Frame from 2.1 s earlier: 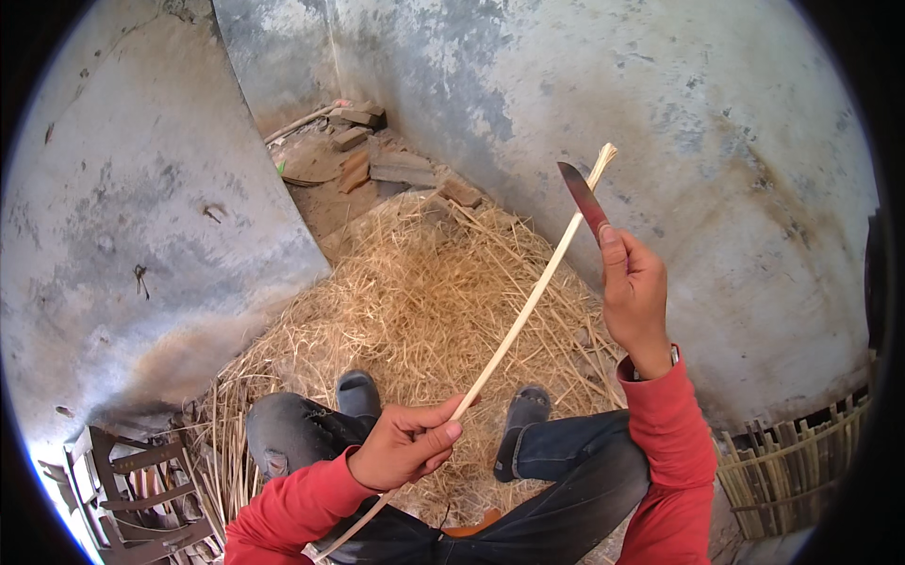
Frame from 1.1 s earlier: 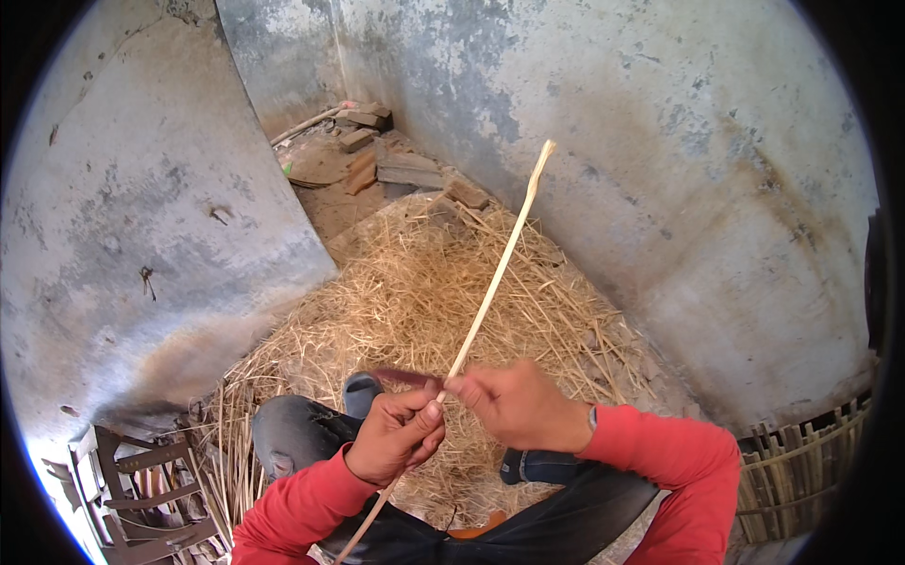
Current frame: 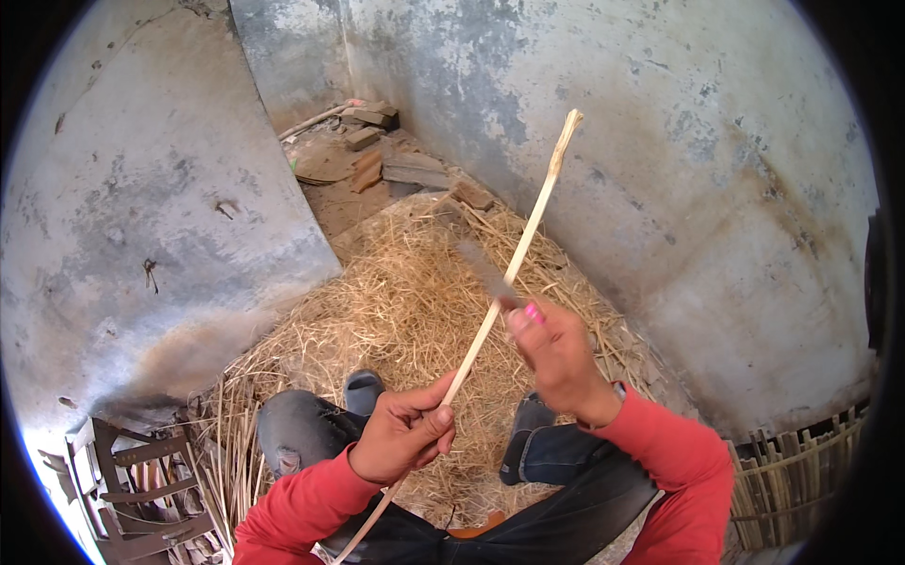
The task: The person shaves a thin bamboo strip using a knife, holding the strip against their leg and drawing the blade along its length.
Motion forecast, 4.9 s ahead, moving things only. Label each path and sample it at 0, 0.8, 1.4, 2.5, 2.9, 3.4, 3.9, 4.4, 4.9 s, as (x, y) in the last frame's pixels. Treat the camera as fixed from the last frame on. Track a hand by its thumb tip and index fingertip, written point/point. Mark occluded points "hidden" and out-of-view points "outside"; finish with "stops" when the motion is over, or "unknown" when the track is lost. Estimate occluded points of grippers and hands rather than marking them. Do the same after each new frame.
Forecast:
thin pale bamboo strip: (481, 336) (530, 363) (512, 351) (486, 330) (507, 344) (492, 341) (480, 333) (479, 337) (501, 359)
knife with pink handle: (506, 295) (665, 233) (562, 278) (470, 347) (612, 209) (544, 270) (480, 324) (531, 274) (586, 257)
left hand: (449, 410)/(465, 371) (466, 446)/(482, 411) (456, 437)/(474, 405) (440, 416)/(463, 383) (448, 427)/(471, 395) (443, 425)/(463, 392) (437, 416)/(455, 384) (445, 419)/(451, 386) (451, 429)/(463, 399)
right hand: (502, 327)/(498, 341) (643, 229)/(631, 254) (578, 280)/(568, 297) (496, 340)/(498, 352) (617, 224)/(602, 232) (565, 265)/(575, 290) (508, 319)/(522, 335) (513, 306)/(517, 323) (549, 284)/(565, 265)

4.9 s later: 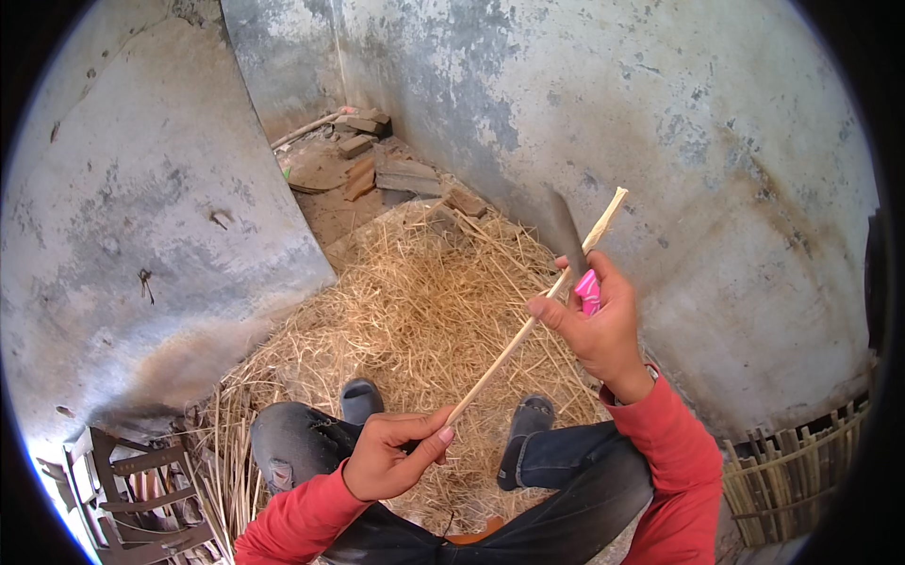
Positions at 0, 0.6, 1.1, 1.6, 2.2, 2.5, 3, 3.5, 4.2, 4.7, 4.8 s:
thin pale bamboo strip: (495, 367) (563, 379) (509, 460) (471, 499) (484, 494) (491, 487) (495, 472) (485, 473) stops
knife with pink handle: (578, 266) (713, 234) (658, 361) (594, 393) (591, 404) (573, 409) (572, 417) (504, 465) (529, 458) (513, 457) (509, 476)
left hand: (448, 437)/(459, 408) (446, 486)/(466, 449) (427, 536)/(435, 511) (411, 550)/(415, 532) (431, 536)/(435, 520) (448, 522)/(450, 508) (481, 493)/(468, 493) stops
right hand: (542, 293)/(558, 274) (682, 237)/(679, 253) (658, 370)/(638, 386) (597, 405)/(594, 417) (593, 413)/(587, 427) (568, 425)/(567, 435) (568, 423)/(568, 439) (530, 463)/(538, 473) (539, 462)/(549, 482) (528, 470)/(535, 484) (520, 482)/(531, 493)

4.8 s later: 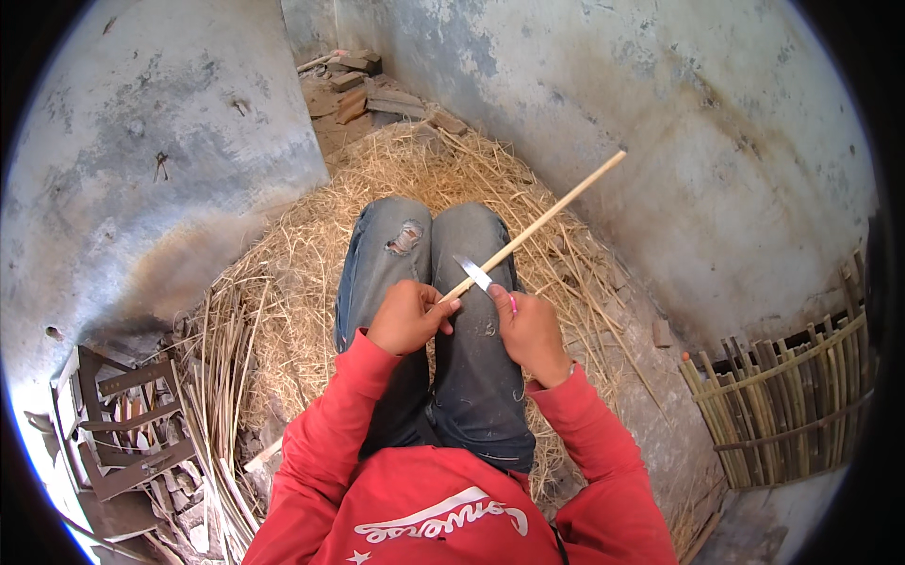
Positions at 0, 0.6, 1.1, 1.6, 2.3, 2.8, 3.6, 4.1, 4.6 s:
thin pale bamboo strip: (464, 285) (453, 296) (444, 306) (446, 299) (457, 296) (452, 295) (460, 285) stops
knife with pink handle: (488, 285) (502, 273) (551, 220) (523, 236) (476, 265) (517, 246) (510, 237) (496, 256) (519, 235)
left hand: (457, 303)/(447, 314) (406, 353)/(395, 334) (338, 421)/(339, 421) (338, 396)/(339, 396) (386, 369)/(387, 369) (358, 378)/(358, 377) (368, 373)/(366, 368) (368, 376)/(373, 382) (367, 376)/(374, 387)
right hand: (499, 285)/(510, 313) (510, 275)/(513, 302) (561, 223)/(558, 223) (529, 240)/(529, 217) (485, 271)/(478, 247) (526, 237)/(526, 212) (516, 245)/(511, 221) (518, 250)/(517, 222) (526, 243)/(521, 220)

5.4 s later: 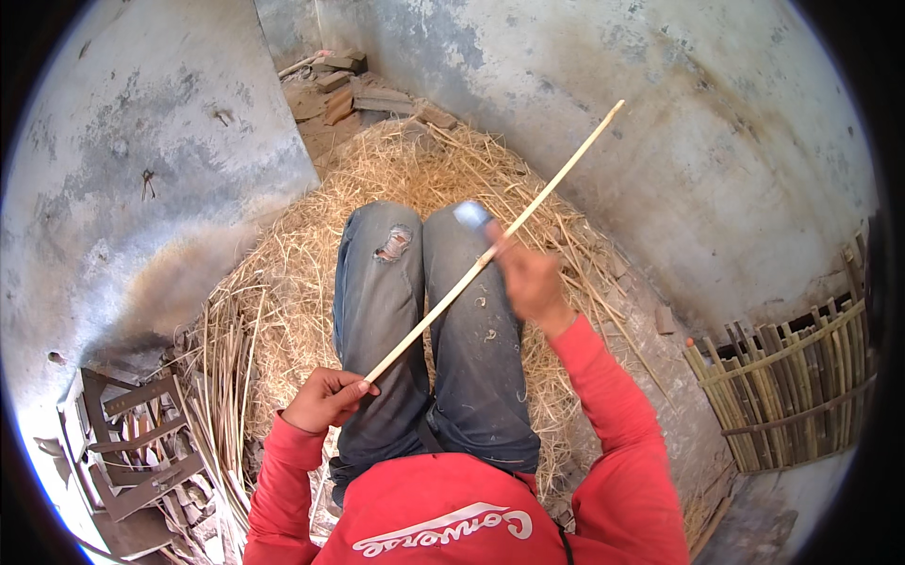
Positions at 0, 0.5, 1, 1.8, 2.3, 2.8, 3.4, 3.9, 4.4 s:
thin pale bamboo strip: (454, 292) (454, 294) (452, 295) (453, 294) (454, 293) (446, 296) (448, 294) (437, 301) (437, 301)
knife with pink handle: (492, 234) (522, 215) (506, 208) (503, 239) (506, 245) (548, 214) (497, 256) (575, 183) (536, 225)
left hand: (365, 386)/(374, 398) (362, 388)/(375, 403) (363, 388)/(376, 403) (366, 384)/(377, 398) (370, 385)/(380, 395) (336, 398)/(342, 394) (353, 390)/(351, 402) (336, 401)/(336, 416) (336, 399)/(331, 415)
right hand: (506, 244)/(501, 218) (519, 238)/(509, 214) (507, 226)/(500, 198) (519, 238)/(514, 211) (503, 265)/(499, 234) (538, 227)/(552, 195) (479, 271)/(499, 226) (575, 192)/(579, 170) (542, 235)/(543, 208)

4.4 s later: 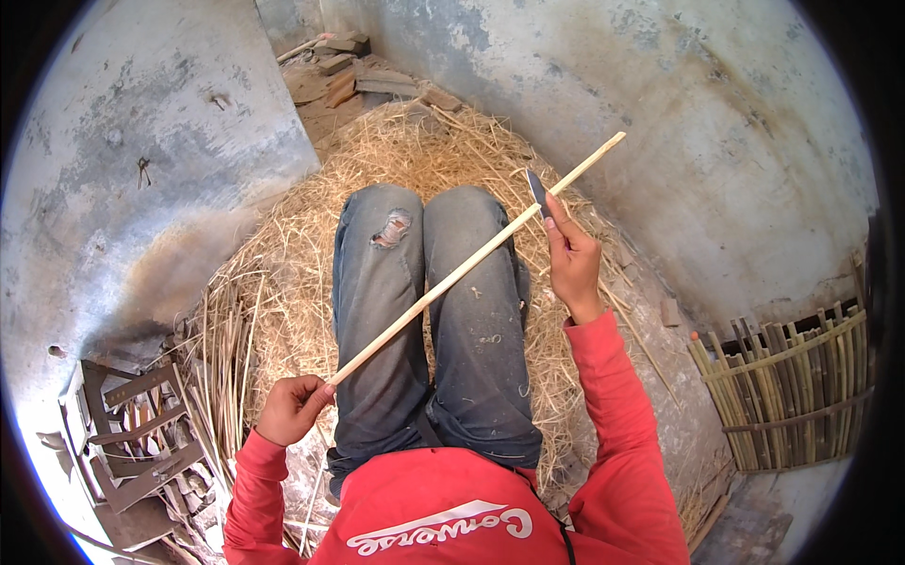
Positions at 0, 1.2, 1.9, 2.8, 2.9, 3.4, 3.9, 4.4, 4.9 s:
thin pale bamboo strip: (440, 288) (443, 286) (446, 291) (452, 291) (456, 288) (458, 281) (444, 288) (430, 297) (434, 292)
knife with pink handle: (546, 212) (576, 191) (576, 192) (533, 221) (487, 259) (505, 247) (527, 221) (563, 195) (492, 241)
left hand: (333, 389)/(328, 405) (338, 382)/(336, 396) (337, 382)/(338, 393) (361, 370)/(361, 386) (367, 367)/(366, 384) (367, 365)/(368, 383) (341, 385)/(342, 396) (314, 394)/(316, 402) (324, 386)/(323, 394)
right hand: (552, 222)/(553, 193) (569, 210)/(568, 183) (551, 214)/(547, 187) (543, 228)/(535, 205) (515, 255)/(505, 227) (509, 264)/(502, 236) (499, 242)/(529, 198) (562, 203)/(571, 176) (521, 240)/(516, 213)

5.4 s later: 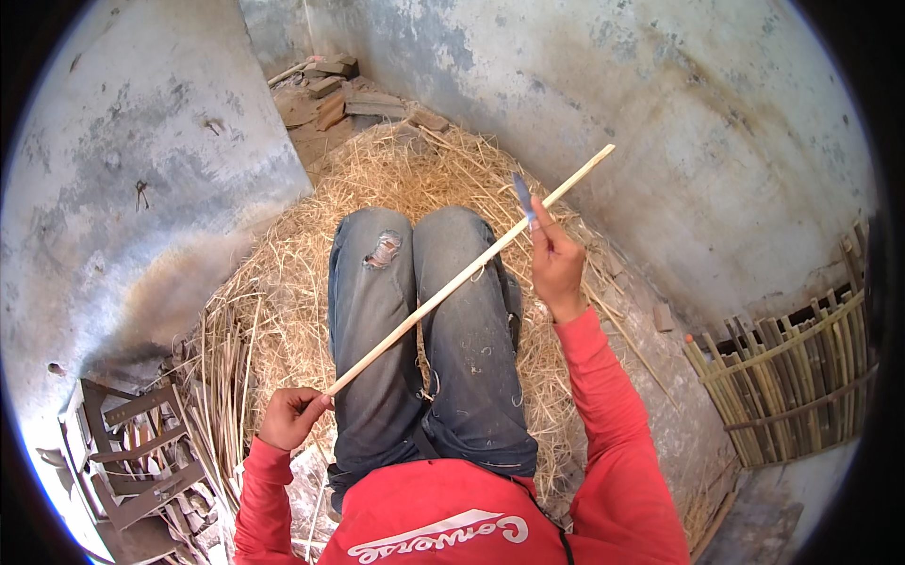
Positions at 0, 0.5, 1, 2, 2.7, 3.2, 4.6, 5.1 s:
thin pale bamboo strip: (428, 307) (435, 307) (435, 308) (399, 331) (427, 321) (405, 326) (409, 323) (429, 315)
knife with pink handle: (532, 216) (463, 284) (524, 245) (530, 219) (496, 254) (548, 206) (531, 224) (457, 292)
left hand: (328, 401)/(328, 409) (336, 396)/(337, 408) (334, 397)/(336, 410) (282, 426)/(287, 441) (317, 407)/(319, 417) (291, 421)/(291, 429) (298, 417)/(298, 428) (321, 414)/(324, 426)
right hand: (527, 232)/(522, 210) (489, 290)/(476, 265) (503, 267)/(516, 228) (538, 227)/(539, 202) (500, 272)/(493, 246) (552, 213)/(555, 189) (539, 228)/(539, 203) (475, 296)/(459, 271)

